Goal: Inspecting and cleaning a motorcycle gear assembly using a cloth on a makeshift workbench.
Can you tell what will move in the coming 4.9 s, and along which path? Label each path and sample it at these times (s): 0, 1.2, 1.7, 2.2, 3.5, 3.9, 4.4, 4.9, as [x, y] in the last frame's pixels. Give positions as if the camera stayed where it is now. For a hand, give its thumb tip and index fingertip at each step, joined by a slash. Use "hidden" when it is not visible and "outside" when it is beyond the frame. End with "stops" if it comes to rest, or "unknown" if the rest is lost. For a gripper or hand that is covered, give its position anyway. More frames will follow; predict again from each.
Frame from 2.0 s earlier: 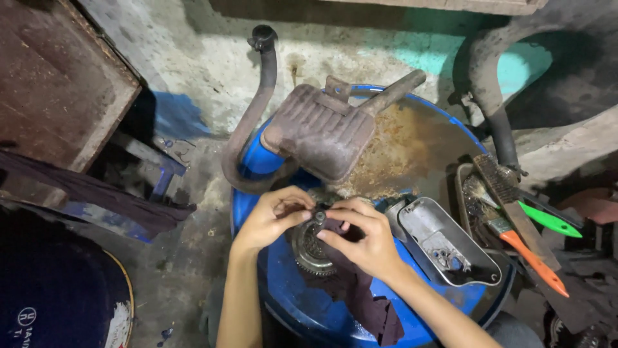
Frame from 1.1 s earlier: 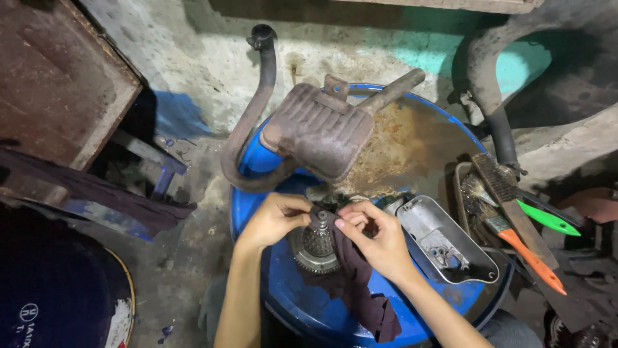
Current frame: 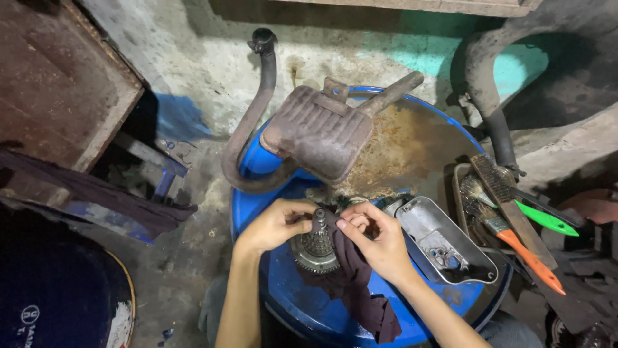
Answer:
metal gear shaft assembly: [317, 244] [313, 245] [318, 243] [323, 240] [331, 236] [339, 236] [350, 238] [339, 240]
dark purple cloth: [357, 282] [358, 299] [357, 295] [358, 287] [357, 289] [353, 292] stops
left hand: [317, 227]/[324, 219] [304, 220]/[309, 211] [304, 220]/[295, 237] [312, 223]/[302, 232] [321, 251]/[316, 215] [337, 249]/[325, 236] [338, 247]/[324, 239] [322, 250]/[314, 239]
right hand: [340, 223]/[343, 215] [317, 237]/[316, 216] [328, 227]/[328, 207] [348, 228]/[353, 217] [349, 236]/[349, 219] [359, 241]/[366, 229] [372, 251]/[363, 226] [346, 255]/[343, 226]

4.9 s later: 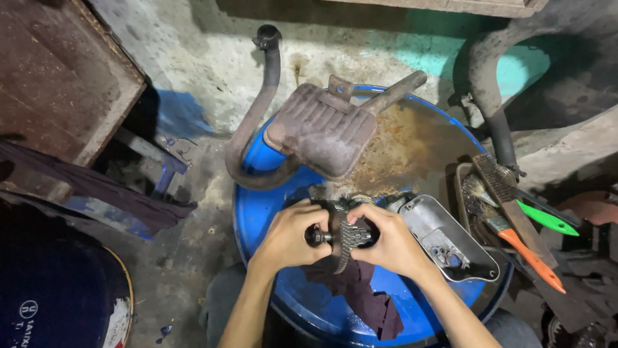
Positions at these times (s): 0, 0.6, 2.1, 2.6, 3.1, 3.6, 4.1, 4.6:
metal gear shaft assembly: [345, 237] [343, 235] [341, 237] [341, 236] [341, 237] [341, 236] [337, 235] [327, 228]
dark purple cloth: [359, 292] [361, 291] [363, 292] [363, 291] [362, 292] [362, 291] [364, 291] [366, 263]
left hand: [328, 246]/[320, 235] [326, 252]/[325, 217] [317, 246]/[324, 218] [315, 245]/[322, 219] [316, 244]/[323, 217] [316, 243]/[323, 218] [340, 272]/[342, 202] [329, 260]/[326, 200]
right hand: [352, 252]/[349, 223] [350, 249]/[355, 227] [353, 251]/[349, 224] [351, 251]/[351, 224] [352, 252]/[350, 225] [353, 252]/[351, 225] [353, 254]/[349, 225] [405, 227]/[409, 206]

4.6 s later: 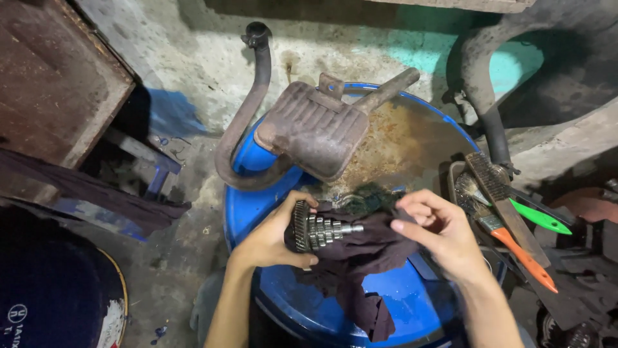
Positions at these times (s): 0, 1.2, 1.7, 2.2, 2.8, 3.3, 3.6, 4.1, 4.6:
dark purple cloth: [355, 265] [350, 277] stops
left hand: [317, 262]/[314, 201] [323, 266]/[323, 203] [322, 265]/[323, 210] [317, 265]/[319, 210] [315, 265]/[316, 203] [313, 265]/[317, 208] [316, 265]/[318, 210] [316, 269]/[317, 204] [312, 261]/[311, 202]
right hand: [395, 228]/[399, 206] [349, 245]/[351, 229] [355, 246]/[353, 229] [359, 242]/[356, 229] [366, 249]/[362, 232] [367, 241]/[366, 239] [364, 235]/[362, 242] [372, 228]/[369, 224] [357, 245]/[353, 223]

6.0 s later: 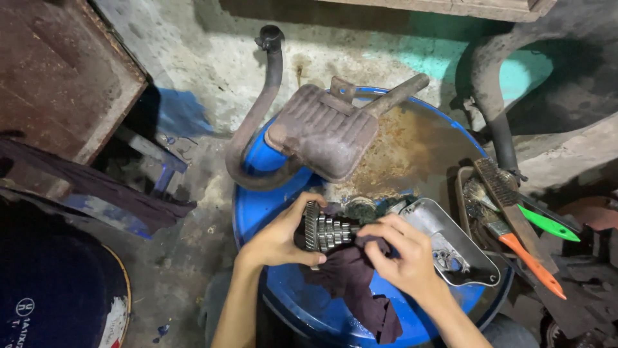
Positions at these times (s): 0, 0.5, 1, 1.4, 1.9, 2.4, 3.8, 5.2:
dark purple cloth: [354, 282] [356, 281] [355, 283] [355, 285] [355, 290] [356, 286] [357, 294] [355, 296]
right hand: [371, 234]/[362, 234] [360, 241]/[355, 227] [359, 246]/[352, 230] [355, 246]/[354, 235] [350, 240]/[347, 234] [359, 242]/[358, 235] [337, 247]/[345, 247] [342, 238]/[349, 238]

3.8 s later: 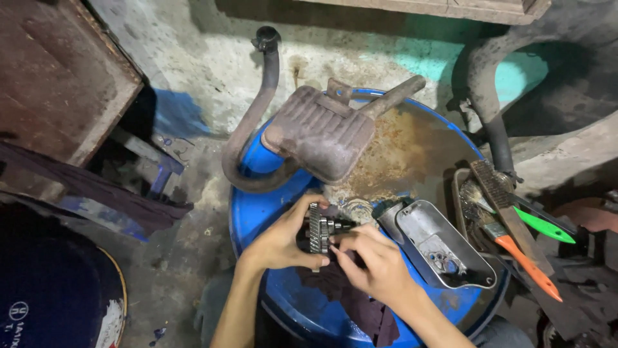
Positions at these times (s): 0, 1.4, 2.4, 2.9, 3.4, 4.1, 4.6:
right hand: [333, 250]/[341, 249] [339, 241]/[346, 241] [341, 244]/[368, 250] [345, 243]/[374, 248] [340, 245]/[362, 260] [340, 252]/[361, 266] [344, 249]/[365, 264]

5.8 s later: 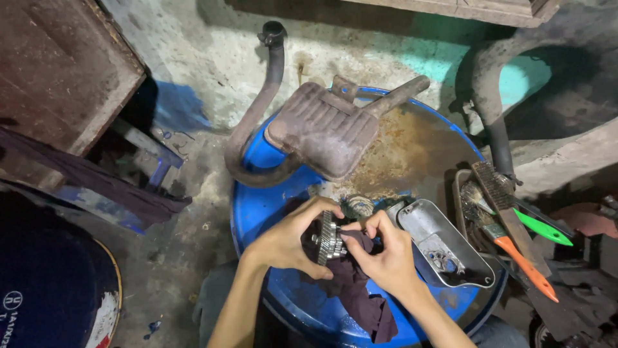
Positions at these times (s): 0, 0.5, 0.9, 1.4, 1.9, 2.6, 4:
left hand: [330, 277]/[340, 218] [337, 283]/[354, 224] [335, 282]/[352, 222] [329, 276]/[348, 221] [329, 269]/[346, 214] [329, 268]/[346, 213] [312, 252]/[327, 201]
right hand: [347, 234]/[372, 239] [361, 247]/[366, 238] [356, 243]/[368, 237] [361, 251]/[374, 238] [343, 245]/[359, 245] [348, 242]/[365, 245] [386, 241]/[385, 237]

